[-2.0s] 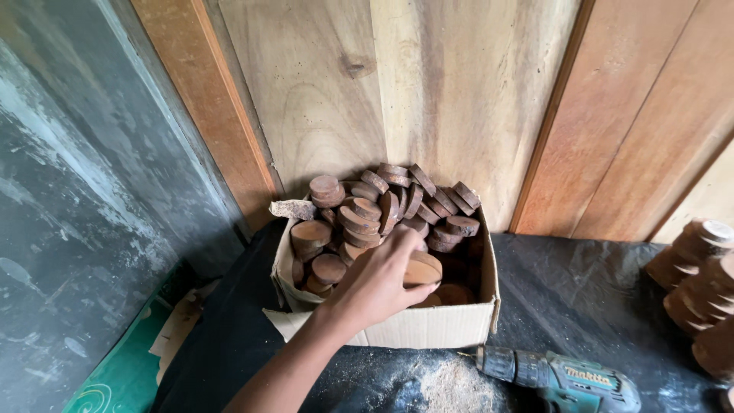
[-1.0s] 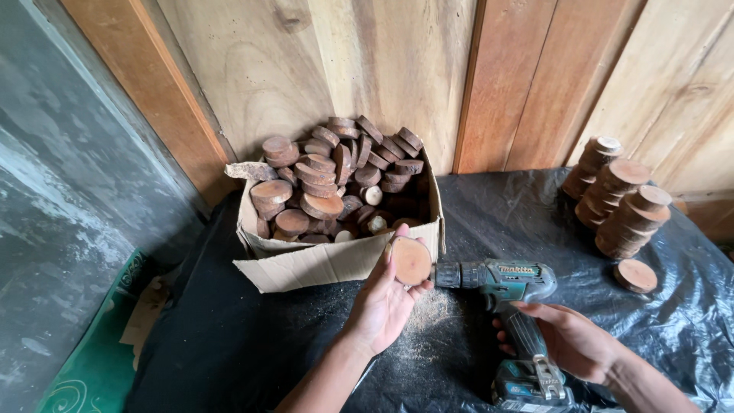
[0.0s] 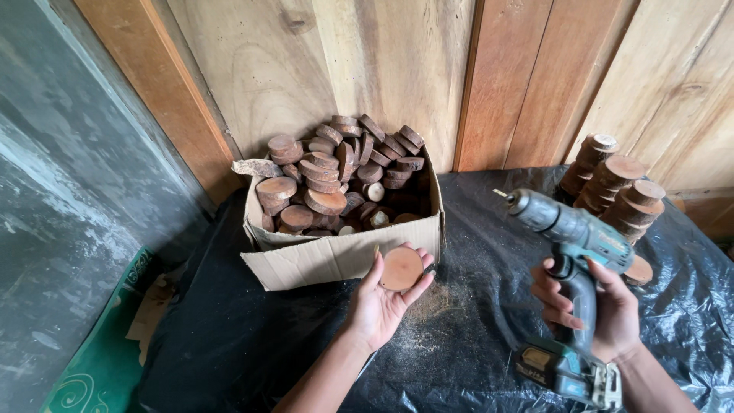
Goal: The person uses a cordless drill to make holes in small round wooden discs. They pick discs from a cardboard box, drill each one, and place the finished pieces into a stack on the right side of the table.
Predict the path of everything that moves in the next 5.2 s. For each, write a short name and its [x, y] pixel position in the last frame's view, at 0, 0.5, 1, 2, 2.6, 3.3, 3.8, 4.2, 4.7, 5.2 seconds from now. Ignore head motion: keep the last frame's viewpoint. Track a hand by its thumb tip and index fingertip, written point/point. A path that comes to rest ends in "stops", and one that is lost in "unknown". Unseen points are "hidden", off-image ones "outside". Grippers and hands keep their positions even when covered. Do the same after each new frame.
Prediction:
round wooden disc: [400, 268] [415, 258] [419, 261] [412, 267] stops
teal Makita cordless drill: [583, 243] [565, 252] [534, 262] [526, 267] [522, 267] [523, 268] [524, 266] stops
left hand: [375, 251]/[410, 248] [393, 248]/[423, 241] [402, 245]/[434, 255] [393, 248]/[430, 254] [398, 250]/[430, 257] [391, 250]/[428, 256] [408, 251]/[428, 255] [408, 255]/[432, 275] [406, 256]/[426, 279] [412, 260]/[427, 274]
right hand: [591, 266]/[551, 268] [557, 274]/[518, 273] [526, 284]/[502, 286] [518, 290]/[495, 291] [513, 290]/[493, 296] [511, 292]/[492, 294] [512, 289]/[494, 295] [514, 290]/[495, 295] [514, 290]/[488, 292] [510, 292]/[489, 296]

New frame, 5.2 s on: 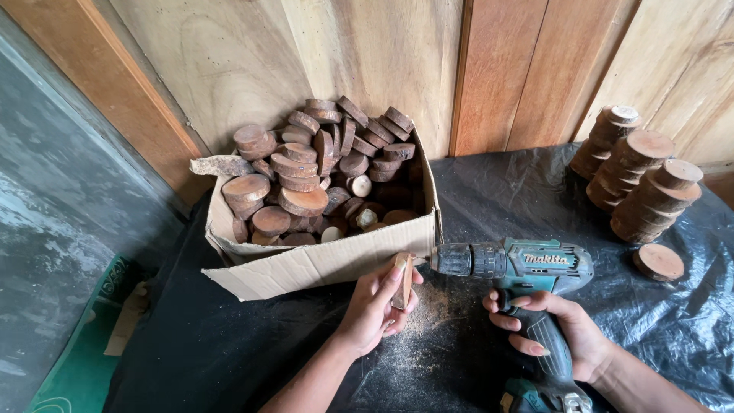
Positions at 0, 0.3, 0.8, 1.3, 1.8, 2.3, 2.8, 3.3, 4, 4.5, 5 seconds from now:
teal Makita cordless drill: [538, 270] [537, 268] [541, 258] [532, 254] [535, 258] stops
left hand: [400, 271]/[419, 285] [398, 266]/[425, 276] [397, 270]/[422, 270] [390, 265]/[415, 260] [400, 271]/[424, 271] stops
right hand: [517, 303]/[492, 306] [518, 306]/[491, 304] [522, 296]/[494, 298] [513, 286]/[491, 289] [515, 291]/[496, 297] [514, 291]/[499, 298] [514, 290]/[502, 298] [515, 296]/[507, 299] stops

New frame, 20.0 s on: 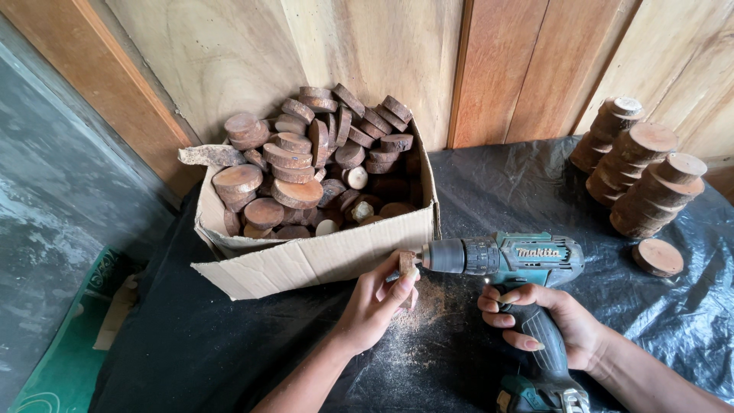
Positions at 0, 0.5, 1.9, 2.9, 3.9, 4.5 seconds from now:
left hand: [414, 280]/[421, 280] [417, 285]/[419, 282] [418, 295]/[421, 275] [423, 292]/[424, 278] stops

